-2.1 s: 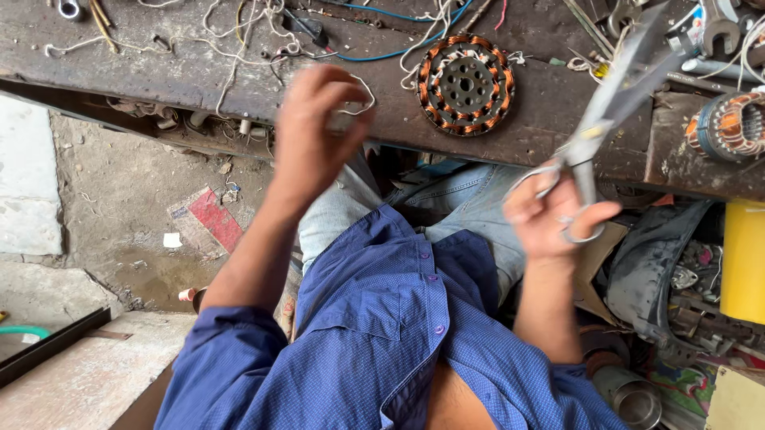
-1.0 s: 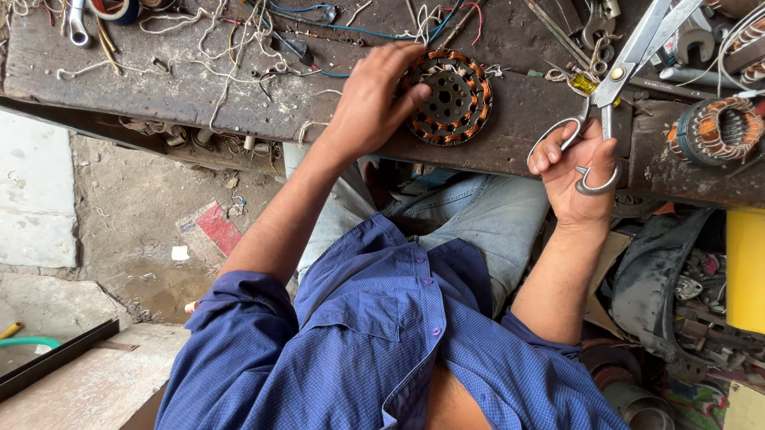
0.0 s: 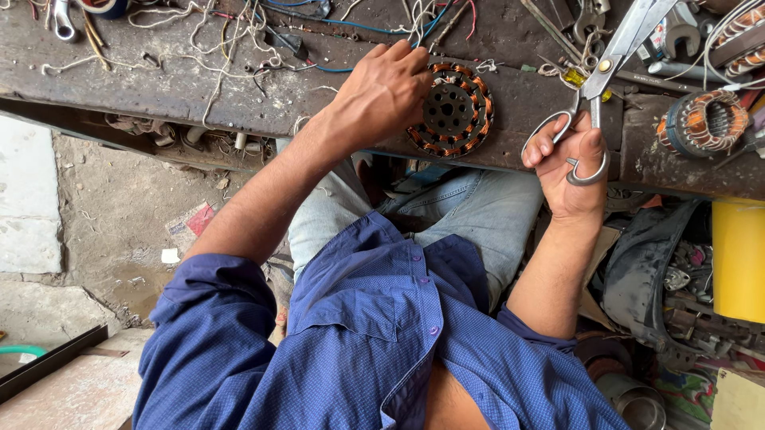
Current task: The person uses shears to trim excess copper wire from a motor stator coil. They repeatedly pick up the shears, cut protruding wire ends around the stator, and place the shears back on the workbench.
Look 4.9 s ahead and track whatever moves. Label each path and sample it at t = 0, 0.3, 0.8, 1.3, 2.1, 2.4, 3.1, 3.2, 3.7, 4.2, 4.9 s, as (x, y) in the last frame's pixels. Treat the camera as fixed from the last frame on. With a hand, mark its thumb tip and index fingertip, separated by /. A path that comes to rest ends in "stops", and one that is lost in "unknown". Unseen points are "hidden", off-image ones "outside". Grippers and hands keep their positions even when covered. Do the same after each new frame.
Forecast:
large metal shears: (604, 68) (603, 68) (604, 69) (603, 68) (605, 70) (603, 71) (488, 167) (482, 174) (513, 158) (478, 179) (475, 175)
left hand: (416, 103)/(416, 87) (414, 101)/(415, 88) (419, 103)/(415, 90) (424, 114)/(426, 105) (411, 104)/(416, 95) (413, 101)/(412, 92) (392, 62)/(383, 54) (394, 69)/(383, 59) (385, 63)/(378, 46) (379, 63)/(367, 33) (387, 65)/(371, 27)
right hand: (605, 136)/(560, 133) (604, 136)/(560, 134) (604, 136)/(561, 134) (607, 136)/(562, 133) (606, 138)/(563, 134) (605, 138)/(562, 135) (564, 229)/(485, 219) (525, 244)/(490, 229) (532, 225)/(551, 203) (549, 211)/(523, 236) (550, 200)/(513, 233)

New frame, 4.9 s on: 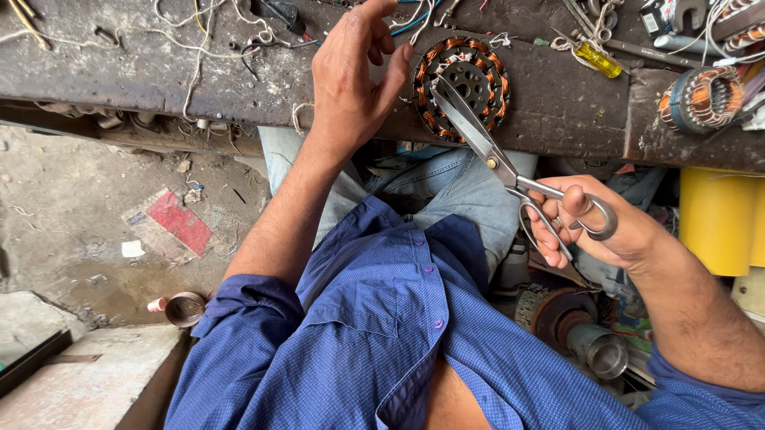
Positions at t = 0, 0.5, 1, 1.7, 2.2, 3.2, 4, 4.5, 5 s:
large metal shears: (497, 165) (498, 165) (497, 166) (497, 166) (498, 162) (475, 161) (463, 154) (562, 141) (563, 62)
flat round copper-wound stator: (461, 90) (461, 90) (461, 90) (461, 90) (466, 89) (473, 80) (478, 65) (474, 67) (477, 72)
left hand: (404, 46)/(393, 3) (402, 44)/outside (401, 43)/(390, 1) (403, 46)/(391, 2) (420, 78)/(420, 63) (428, 85)/(436, 60) (427, 78)/(437, 47) (433, 88)/(425, 55) (432, 56)/(426, 45)
right hand: (588, 194)/(534, 222) (582, 190)/(528, 223) (583, 196)/(523, 225) (579, 192)/(524, 223) (575, 191)/(530, 222) (535, 212)/(487, 214) (490, 223)/(468, 199) (595, 216)/(558, 187) (558, 112)/(565, 102)

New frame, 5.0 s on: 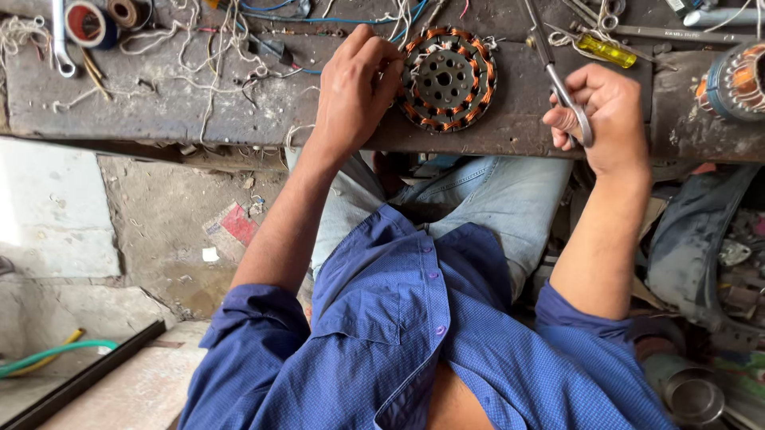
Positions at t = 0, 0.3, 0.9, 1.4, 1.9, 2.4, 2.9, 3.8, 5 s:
large metal shears: (546, 57) (557, 49) (562, 56) (557, 53) (559, 55) (565, 57) (509, 181) (498, 189) (471, 190)
flat round copper-wound stator: (445, 79) (447, 81) (463, 100) (464, 97) (466, 96) (464, 97) (460, 100) stops
left hand: (402, 68)/(394, 59) (446, 106)/(430, 36) (421, 110)/(421, 100) (427, 108)/(428, 104) (441, 108)/(433, 101) (401, 87)/(398, 84) (426, 118)/(425, 104) stops
right hand: (544, 110)/(558, 98) (547, 102)/(564, 93) (545, 103)/(565, 92) (546, 104)/(564, 96) (548, 101)/(565, 95) (561, 108)/(567, 103) (565, 228)/(545, 220) (600, 217)/(533, 238) (538, 237)/(497, 242)

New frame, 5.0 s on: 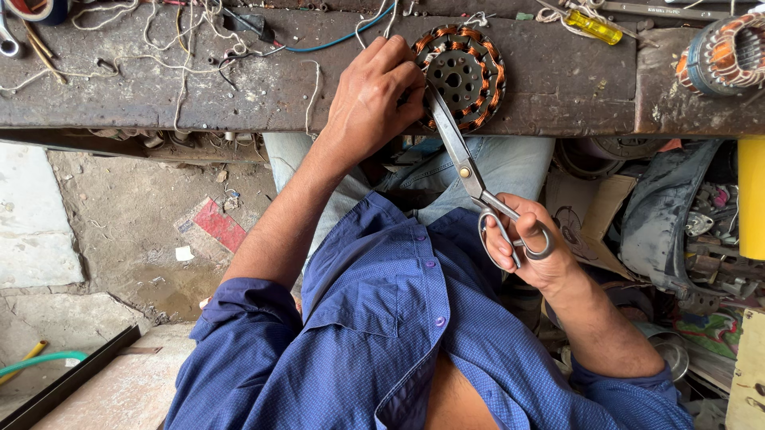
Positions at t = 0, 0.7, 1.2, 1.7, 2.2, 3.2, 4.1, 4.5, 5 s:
large metal shears: (466, 173) (464, 159) (622, 43) (558, 109) (477, 172) (509, 163) stops
left hand: (418, 94)/(413, 85) (415, 93)/(413, 81) (415, 90)/(416, 76) (426, 97)/(421, 59) (465, 34)/(448, 1) (480, 31)/(463, 1) stops
right hand: (537, 219)/(492, 225) (500, 218)/(479, 208) (610, 130)/(597, 119) (551, 168)/(552, 159) (499, 241)/(489, 213) (564, 214)/(544, 214) (591, 198)/(551, 213) (592, 193)/(555, 210) (588, 197)/(554, 209)

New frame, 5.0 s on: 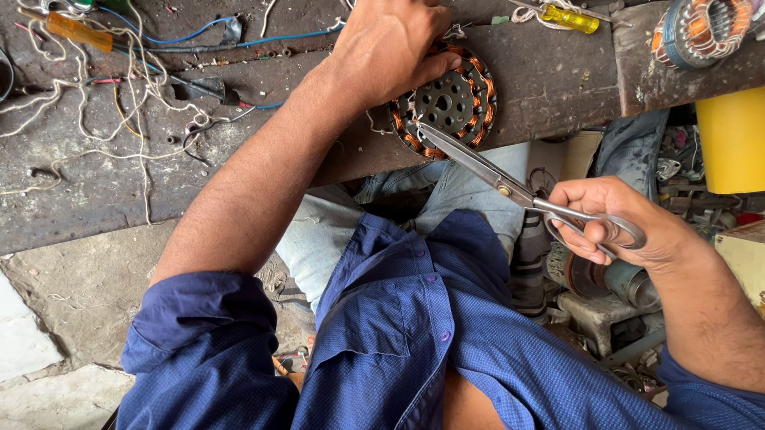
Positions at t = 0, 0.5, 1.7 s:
large metal shears: (508, 189) (507, 191) (492, 195)
right hand: (603, 231)/(558, 226) (602, 233)/(553, 226) (572, 237)/(536, 236)

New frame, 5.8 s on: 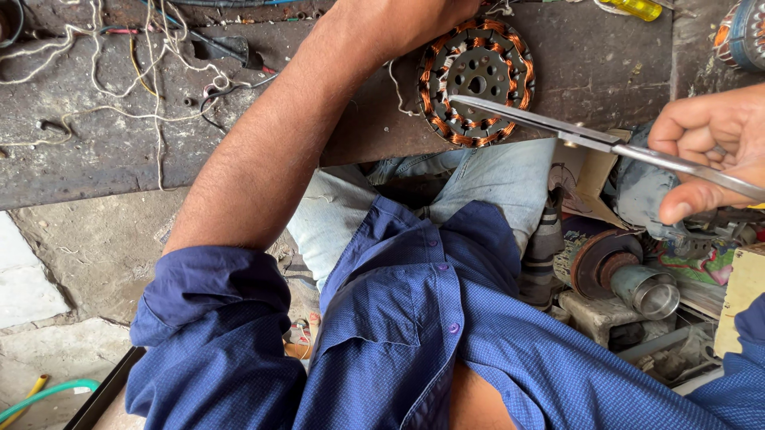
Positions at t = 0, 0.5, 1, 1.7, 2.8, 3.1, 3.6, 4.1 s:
large metal shears: (586, 139) (576, 134) (575, 139) (527, 185) (572, 158) (553, 169) (558, 174) (567, 139)
flat round copper-wound stator: hidden hidden (478, 96) (491, 165) (593, 207) (593, 207) (593, 207) (523, 151)
right hand: (668, 214)/(660, 163) (638, 213)/(656, 162) (625, 218)/(656, 162) (550, 242)/(565, 225) (548, 206)/(582, 194) (540, 216)/(575, 200) (536, 235)/(575, 196) (610, 202)/(605, 185)

